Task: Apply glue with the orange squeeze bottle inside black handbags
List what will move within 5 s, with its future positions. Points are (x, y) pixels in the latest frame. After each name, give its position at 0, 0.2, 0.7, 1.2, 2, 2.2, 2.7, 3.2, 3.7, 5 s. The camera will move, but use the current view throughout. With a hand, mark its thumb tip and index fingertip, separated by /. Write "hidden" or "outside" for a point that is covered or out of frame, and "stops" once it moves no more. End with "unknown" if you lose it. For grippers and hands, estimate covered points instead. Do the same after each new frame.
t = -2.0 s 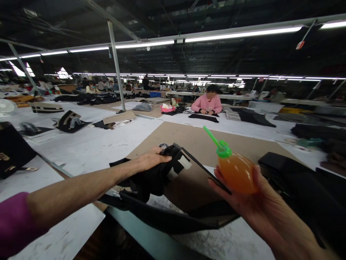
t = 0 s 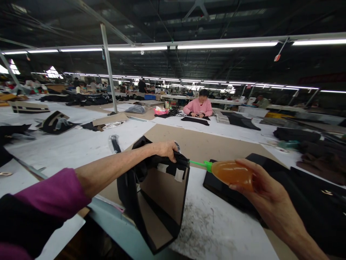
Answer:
orange squeeze bottle with green nozzle: (230, 173) (228, 173) (216, 174) (219, 171) (212, 191) (211, 197) (206, 208) (203, 214) (203, 228) (198, 258)
black handbag with plastic-wrapped handles: (154, 194) (152, 191) (149, 182) (152, 186) (151, 189) (150, 189) (150, 192) (139, 216) (138, 222) (136, 223)
left hand: (174, 163)/(175, 162) (172, 162)/(174, 161) (164, 161)/(165, 161) (167, 163)/(168, 163) (168, 167)/(169, 166) (168, 167)/(168, 167) (167, 172)/(168, 171) (160, 180)/(162, 181) (155, 184)/(156, 187) (154, 187)/(156, 189)
right hand: (232, 184)/(235, 163) (230, 183)/(234, 163) (217, 183)/(220, 164) (220, 180)/(223, 162) (214, 198)/(214, 182) (212, 204)/(213, 187) (206, 214)/(205, 197) (205, 220)/(206, 203) (205, 231)/(205, 216) (201, 258)/(197, 238)

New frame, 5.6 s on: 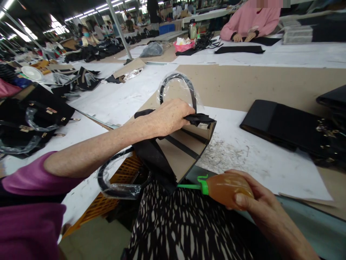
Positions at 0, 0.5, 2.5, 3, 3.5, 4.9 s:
orange squeeze bottle with green nozzle: (228, 189) (231, 193) hidden hidden hidden (330, 67)
black handbag with plastic-wrapped handles: (170, 149) (170, 148) (167, 109) (182, 116) (204, 127) (214, 138)
left hand: (187, 122)/(190, 123) (187, 121)/(190, 123) (179, 84)/(183, 89) unknown

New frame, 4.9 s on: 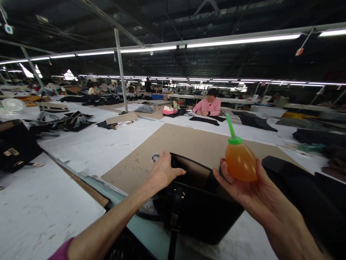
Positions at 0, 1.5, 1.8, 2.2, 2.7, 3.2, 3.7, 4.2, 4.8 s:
orange squeeze bottle with green nozzle: (241, 160) (235, 159) (232, 158) (231, 159) (231, 160) (238, 161) (263, 188) (252, 187) (230, 172)
black handbag with plastic-wrapped handles: (195, 202) (198, 201) (195, 199) (195, 196) (195, 198) (195, 198) (196, 187) (160, 184) (161, 198)
left hand: (183, 171)/(172, 161) (154, 171)/(159, 164) (159, 165)/(164, 159) (171, 167)/(164, 161) (167, 166)/(165, 171) (168, 161)/(166, 169) (187, 141)/(180, 146) (182, 155)/(181, 154) (184, 164)/(185, 163)
right hand: (250, 161)/(237, 153) (245, 154)/(234, 149) (242, 153)/(230, 147) (240, 153)/(230, 148) (243, 154)/(230, 148) (252, 157)/(238, 152) (278, 182)/(255, 176) (259, 186)/(256, 173) (231, 178)/(233, 163)

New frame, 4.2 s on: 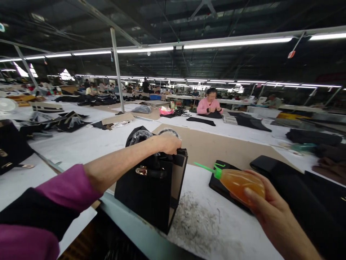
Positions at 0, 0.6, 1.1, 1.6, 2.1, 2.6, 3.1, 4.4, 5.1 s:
orange squeeze bottle with green nozzle: (240, 186) (220, 171) (219, 171) (219, 172) (220, 178) (220, 192) (218, 209) (213, 226) (201, 206)
black handbag with plastic-wrapped handles: (151, 184) (153, 198) (153, 199) (153, 199) (154, 201) (153, 200) (153, 201) (152, 190) (146, 185)
left hand: (174, 155)/(174, 154) (177, 164)/(178, 163) (178, 164)/(179, 164) (178, 165)/(179, 165) (178, 167)/(179, 166) (179, 168)/(178, 166) (179, 168)/(178, 166) (172, 162)/(171, 162) (156, 184)/(164, 179)
right hand: (246, 185)/(245, 172) (220, 178)/(224, 162) (219, 178)/(221, 163) (218, 179)/(221, 165) (220, 184)/(222, 170) (220, 198)/(221, 182) (219, 217)/(220, 199) (215, 231)/(214, 212) (201, 210)/(205, 197)

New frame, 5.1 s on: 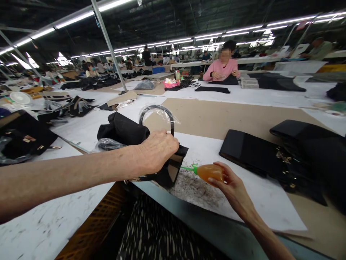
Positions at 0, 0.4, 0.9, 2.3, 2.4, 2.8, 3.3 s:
orange squeeze bottle with green nozzle: (209, 173) (202, 176) (203, 185) (200, 196) (201, 197) (197, 208) (201, 209)
black handbag with plastic-wrapped handles: (149, 157) (142, 160) (136, 173) (131, 184) (131, 184) (130, 188) (129, 187)
left hand: (160, 156)/(168, 151) (156, 163)/(164, 160) (155, 177)/(160, 171) (148, 186)/(157, 176) stops
right hand: (209, 177)/(213, 164) (202, 179)/(205, 167) (204, 186)/(205, 175) (203, 195)/(200, 185) (203, 197)/(200, 185) (200, 208)/(197, 192) (204, 204)/(199, 195)

